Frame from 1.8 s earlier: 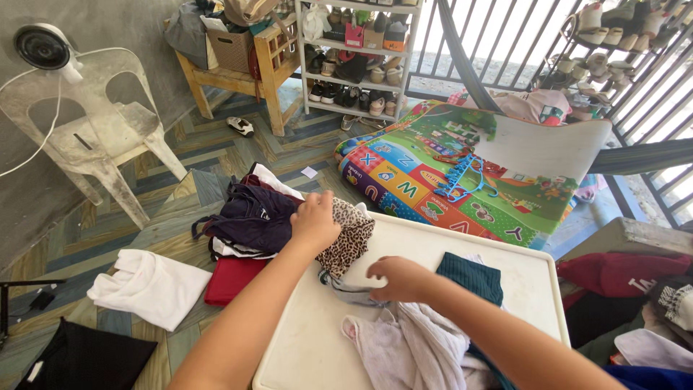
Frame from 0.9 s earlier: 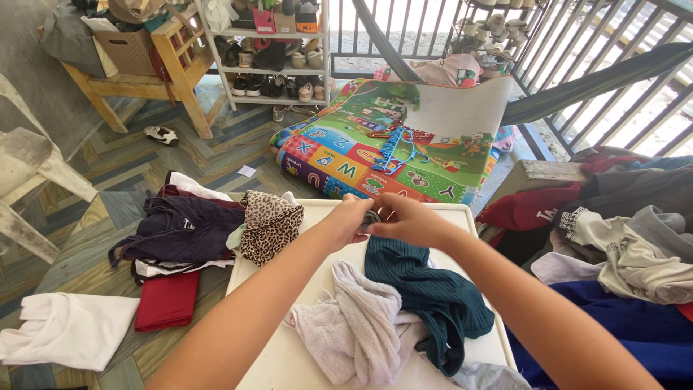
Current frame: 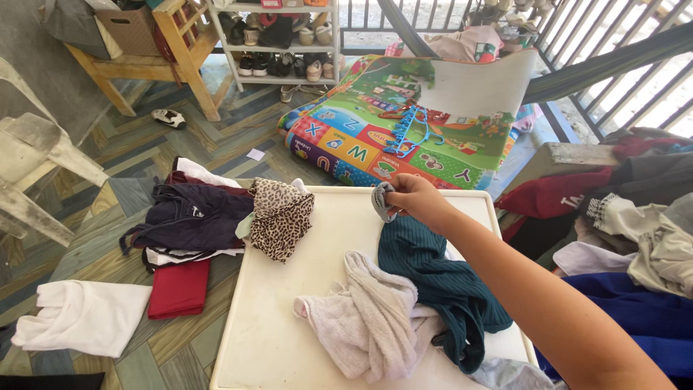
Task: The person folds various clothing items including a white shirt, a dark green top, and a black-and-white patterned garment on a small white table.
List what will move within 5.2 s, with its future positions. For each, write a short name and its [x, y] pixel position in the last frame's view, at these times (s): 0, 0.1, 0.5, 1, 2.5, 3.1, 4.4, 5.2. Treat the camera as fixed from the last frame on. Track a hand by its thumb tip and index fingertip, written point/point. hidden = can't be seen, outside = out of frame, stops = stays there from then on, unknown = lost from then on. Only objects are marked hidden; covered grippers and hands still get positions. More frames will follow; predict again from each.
gray ankle sock: [382, 202] [384, 200] [388, 194] [383, 201] [369, 223] [378, 204] [352, 218] [352, 218]
gray ankle sock: [513, 376] [513, 376] [513, 376] [513, 376] [513, 376] [513, 376] [527, 325] [376, 228]
left hand: [481, 325]/[461, 302] [477, 322]/[456, 297] [407, 210]/[376, 200] [376, 202]/[374, 196] [349, 215]/[342, 200] [349, 191]/[375, 202] [433, 260]/[438, 238] [373, 196]/[377, 203]
right hand: [387, 195]/[387, 193] [388, 194]/[387, 192] [391, 194]/[390, 191] [399, 186]/[399, 184] [370, 219]/[367, 219] [402, 179]/[399, 183] [521, 313]/[514, 310] [376, 222]/[377, 212]

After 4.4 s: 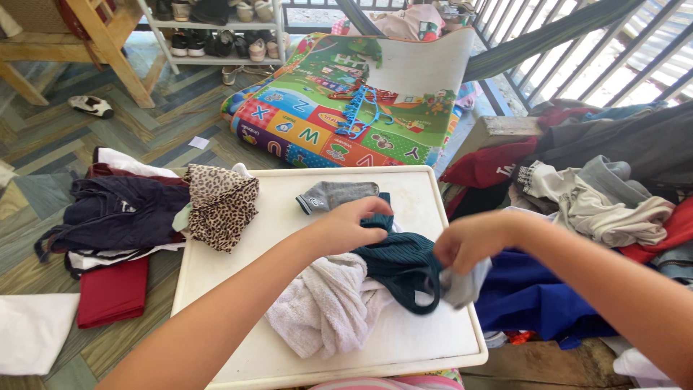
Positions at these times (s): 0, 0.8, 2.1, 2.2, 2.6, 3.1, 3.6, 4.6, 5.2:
gray ankle sock: [338, 196] [338, 196] [338, 196] [338, 196] [338, 196] [338, 196] [338, 196] [338, 196] [321, 190]
gray ankle sock: [465, 283] [323, 203] [337, 197] [328, 194] [336, 195] [324, 189] [328, 172] [313, 202] [324, 218]
left hand: [383, 233]/[388, 212] [322, 175]/[327, 182] [343, 199]/[334, 185] [323, 197]/[312, 184] [347, 199]/[338, 188] [316, 193]/[326, 179] [279, 178]/[281, 177] [309, 176]/[323, 180] [323, 233]/[323, 223]
right hand: [463, 275]/[458, 273] [326, 200]/[327, 190] [344, 192]/[340, 186] [333, 192]/[332, 188] [339, 191]/[340, 185] [335, 168]/[325, 167] [395, 142]/[392, 146] [334, 224]/[321, 210] [334, 204]/[333, 191]

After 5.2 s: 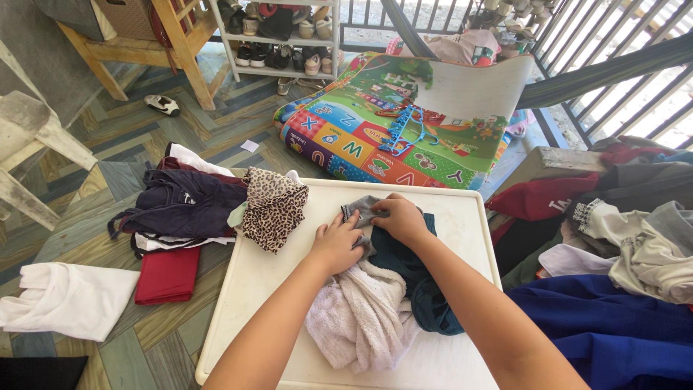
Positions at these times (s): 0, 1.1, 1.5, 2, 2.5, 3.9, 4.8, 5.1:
gray ankle sock: [363, 208] [380, 209] [380, 209] [380, 209] [380, 209] [380, 209] [357, 223] [359, 222]
left hand: [361, 251]/[361, 240] [365, 250]/[364, 241] [363, 249]/[361, 239] [363, 249]/[361, 240] [365, 249]/[362, 241] [364, 251]/[362, 243] [357, 212]/[364, 212] [360, 213]/[364, 215]
right hand: [373, 222]/[374, 209] [427, 168]/[422, 167] [404, 204]/[403, 198] [416, 186]/[416, 184] [402, 221]/[400, 217] [487, 147]/[506, 126] [362, 215]/[358, 210] [371, 214]/[366, 209]

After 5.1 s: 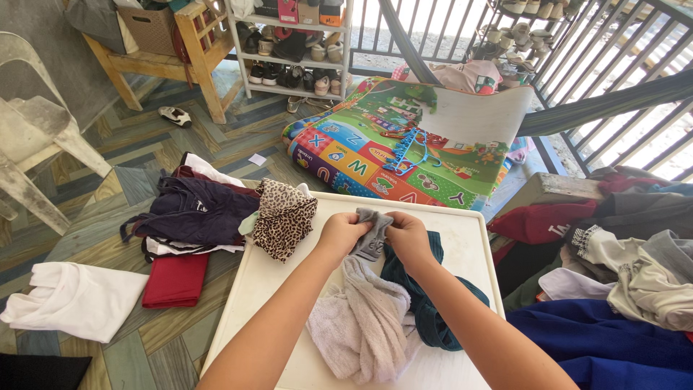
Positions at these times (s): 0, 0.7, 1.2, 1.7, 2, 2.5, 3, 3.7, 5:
leopard-print garment: [284, 219] [284, 219] [284, 219] [284, 219] [284, 219] [284, 219] [273, 230] [325, 225] [328, 232]
gray ankle sock: [370, 233] [354, 234] [361, 226] [356, 221] [335, 206] [293, 211] [286, 248] [339, 240] [347, 235]
gray ankle sock: [369, 237] [357, 239] [361, 229] [357, 223] [338, 210] [295, 213] [288, 250] [340, 242] [347, 238]
folded red cloth: [175, 281] [175, 281] [175, 281] [175, 281] [175, 281] [175, 281] [186, 288] [246, 199] [285, 238]
white towel with pink print: [363, 323] [363, 323] [363, 323] [363, 323] [363, 323] [363, 323] [363, 323] hidden [405, 252]
left hand: [371, 224]/[375, 226] [354, 223]/[348, 228] [354, 227]/[340, 230] [381, 242]/[369, 242] [331, 209]/[324, 206] [193, 257]/[181, 253] [184, 291]/[168, 295] [239, 202]/[242, 192] [408, 195]/[411, 178]
right hand: [381, 226]/[377, 220] [357, 264]/[357, 242] [365, 242]/[371, 233] [384, 218]/[386, 216] [344, 218]/[352, 211] [295, 241]/[300, 238] [295, 234]/[266, 201] [340, 232]/[337, 202] [434, 192]/[419, 183]

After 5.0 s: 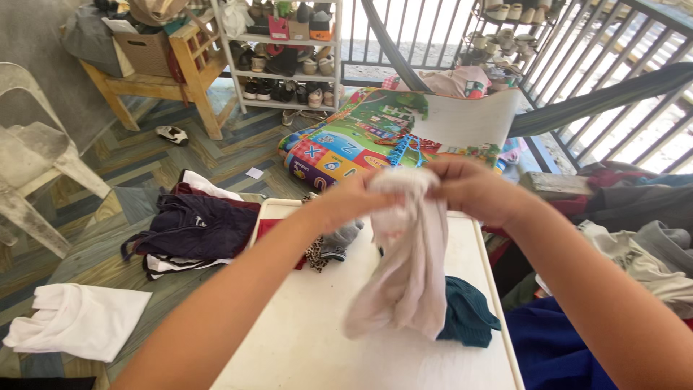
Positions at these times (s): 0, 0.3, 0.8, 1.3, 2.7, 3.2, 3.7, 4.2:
white towel with pink print: [403, 255] [389, 193] [395, 215] [397, 180] [415, 124] [427, 142] [482, 163] [430, 256]
left hand: [402, 199]/[405, 183] [371, 104]/[380, 88] [361, 136]/[383, 161] [379, 38]/[422, 55] [283, 8]/[295, 45] [324, 48]/[321, 73] [342, 142]/[344, 135] [354, 295]/[359, 282]
right hand: [426, 195]/[412, 188] [436, 194]/[410, 185] [452, 133]/[419, 121] [462, 127]/[437, 163] outside [609, 11]/outside [675, 124]/[660, 132] [543, 303]/[527, 300]

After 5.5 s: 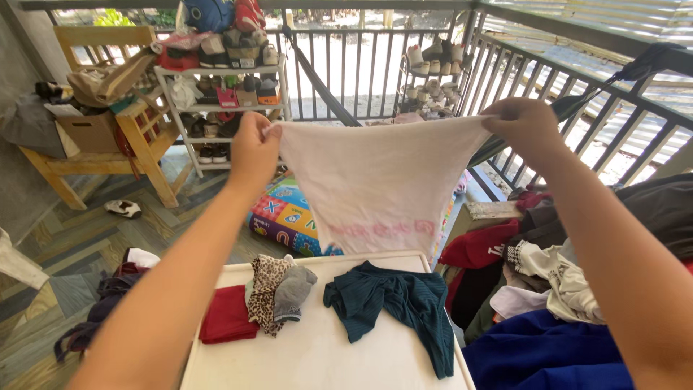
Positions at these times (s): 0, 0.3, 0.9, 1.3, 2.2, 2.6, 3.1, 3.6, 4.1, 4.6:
white towel with pink print: [381, 184] [367, 249] [368, 308] [365, 268] [367, 270] [367, 275] [365, 256] [379, 242] [357, 265] [326, 298]
left hand: [278, 128]/[269, 131] [277, 258]/[274, 255] [287, 380]/[294, 376] [302, 238]/[287, 237] [364, 272]/[357, 253] [365, 286]/[351, 259] [323, 276]/[325, 269] [286, 198]/[292, 195] [366, 240]/[351, 216] [315, 276]/[321, 232]
right hand: [489, 127]/[487, 119] [523, 239]/[518, 233] [491, 338]/[484, 337] [423, 230]/[421, 226] [366, 264]/[359, 243] [387, 275]/[388, 248] [433, 244]/[430, 234] [461, 171]/[456, 168] [366, 235]/[357, 228] [334, 272]/[321, 252]

